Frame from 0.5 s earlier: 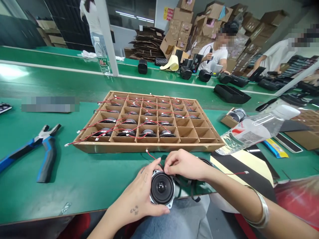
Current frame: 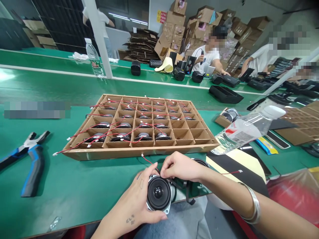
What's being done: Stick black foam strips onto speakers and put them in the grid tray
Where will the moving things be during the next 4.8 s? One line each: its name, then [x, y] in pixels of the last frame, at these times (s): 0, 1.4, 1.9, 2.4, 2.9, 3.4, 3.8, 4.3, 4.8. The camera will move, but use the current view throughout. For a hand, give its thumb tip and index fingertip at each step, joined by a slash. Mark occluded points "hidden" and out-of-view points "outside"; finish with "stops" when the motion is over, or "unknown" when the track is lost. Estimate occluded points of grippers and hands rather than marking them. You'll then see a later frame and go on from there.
black speaker with red wire: [159, 193] [157, 185] [157, 185] [157, 183] [157, 181] [159, 182] [158, 182] [160, 183] [165, 179]
black foam strip: [187, 191] [191, 183] [197, 206] [188, 216] [186, 168] [183, 169] [187, 178] [187, 201] [181, 166]
left hand: [159, 214]/[155, 165] [158, 194]/[162, 172] [156, 192]/[164, 172] [160, 188]/[164, 171] [150, 197]/[161, 168] [154, 195]/[157, 168] [154, 193]/[160, 168] [154, 192]/[166, 170] [169, 192]/[167, 154]
right hand: [163, 176]/[160, 179] [235, 198]/[223, 202] outside outside [224, 169]/[220, 172] [220, 171]/[215, 175] [224, 191]/[218, 195] [219, 228]/[213, 237] [209, 177]/[202, 179]

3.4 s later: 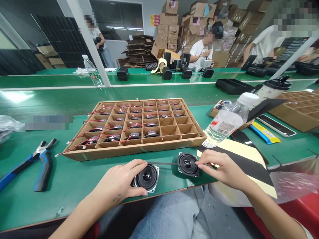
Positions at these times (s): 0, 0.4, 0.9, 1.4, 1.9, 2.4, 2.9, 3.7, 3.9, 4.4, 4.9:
black speaker with red wire: [147, 177] [146, 177] [147, 177] [151, 173] [149, 175] [151, 178] [152, 179] [153, 180] [153, 175] [151, 177] [151, 181]
black foam strip: [169, 164] [172, 171] [171, 191] [166, 161] [165, 162] [167, 166] [169, 173] [167, 184] [162, 166] [162, 165] [160, 168]
left hand: [142, 188]/[146, 165] [142, 187]/[149, 164] [142, 185]/[154, 166] [154, 184]/[154, 151] [144, 190]/[152, 164] [148, 190]/[153, 165] [148, 190]/[155, 166] [152, 189]/[162, 169] [158, 183]/[153, 156] [144, 190]/[154, 167] [145, 191]/[152, 168]
right hand: [200, 163]/[197, 167] [202, 180]/[198, 185] [194, 213]/[189, 222] [188, 168]/[182, 171] [189, 161]/[187, 165] [188, 171]/[186, 174] [185, 180]/[184, 184] [175, 190]/[175, 193] [172, 168]/[172, 171] [173, 167]/[172, 170] [170, 170]/[170, 173]

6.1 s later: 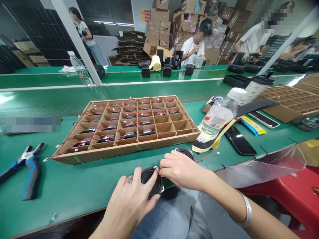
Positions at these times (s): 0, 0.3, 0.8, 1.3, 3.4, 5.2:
black speaker with red wire: [185, 154] [185, 154] [185, 154] [185, 154] [148, 98] [176, 89]
black speaker with red wire: [148, 132] [148, 132] [148, 132] [148, 132] [148, 132] [170, 158]
left hand: [152, 190]/[156, 170] [152, 190]/[157, 169] [152, 190]/[157, 170] [151, 192]/[158, 171] [136, 95]/[134, 90] unknown
right hand: [161, 173]/[166, 176] [163, 175]/[165, 173] [162, 172]/[162, 173] [164, 182]/[163, 180] [145, 93]/[147, 91] [169, 134]/[171, 138]

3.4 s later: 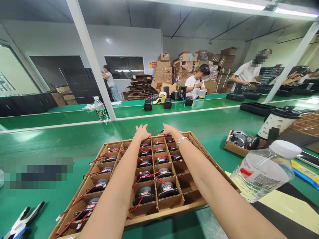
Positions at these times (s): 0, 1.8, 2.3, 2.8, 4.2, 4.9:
black speaker with red wire: [162, 132] [208, 140] stops
black speaker with red wire: [168, 191] outside outside outside outside outside
black speaker with red wire: [144, 195] hidden outside outside outside outside
right hand: [160, 128]/[161, 126] [210, 206]/[215, 216] [244, 209]/[235, 206] [245, 211]/[239, 210] unknown

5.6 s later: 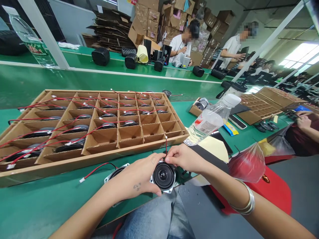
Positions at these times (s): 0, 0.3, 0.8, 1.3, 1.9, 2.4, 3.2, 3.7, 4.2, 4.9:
black foam strip: [182, 174] [183, 174] [183, 164] [194, 170] [195, 195] [199, 198] [192, 161] [194, 176] [194, 193] [185, 159]
left hand: [160, 196]/[168, 158] [160, 195]/[168, 159] [159, 191]/[164, 163] [159, 189]/[163, 162] [159, 187]/[169, 163] [167, 187]/[167, 162] [161, 195]/[166, 168] [161, 193]/[168, 167] [162, 193]/[172, 168] [164, 185]/[169, 155]
right hand: [164, 160]/[168, 164] [164, 160]/[166, 163] [188, 170]/[184, 169] [229, 179]/[225, 183] [225, 228]/[215, 230] outside/[224, 230] [218, 162]/[220, 163] [217, 189]/[221, 192] [213, 225]/[217, 225] [201, 162]/[203, 160]

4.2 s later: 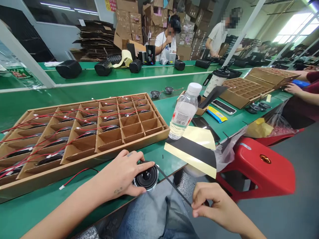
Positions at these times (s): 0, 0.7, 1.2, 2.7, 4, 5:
black foam strip: [173, 185] [163, 154] [163, 158] [164, 176] [157, 163] [159, 167]
left hand: [144, 190]/[154, 164] [143, 182]/[149, 153] [141, 188]/[147, 160] [149, 189]/[156, 163] [146, 193]/[151, 162] [150, 193]/[154, 165]
right hand: [189, 213]/[193, 213] [178, 154]/[181, 153] [179, 162]/[183, 161] [167, 192]/[172, 191] [162, 170]/[165, 167] [159, 167]/[159, 170]

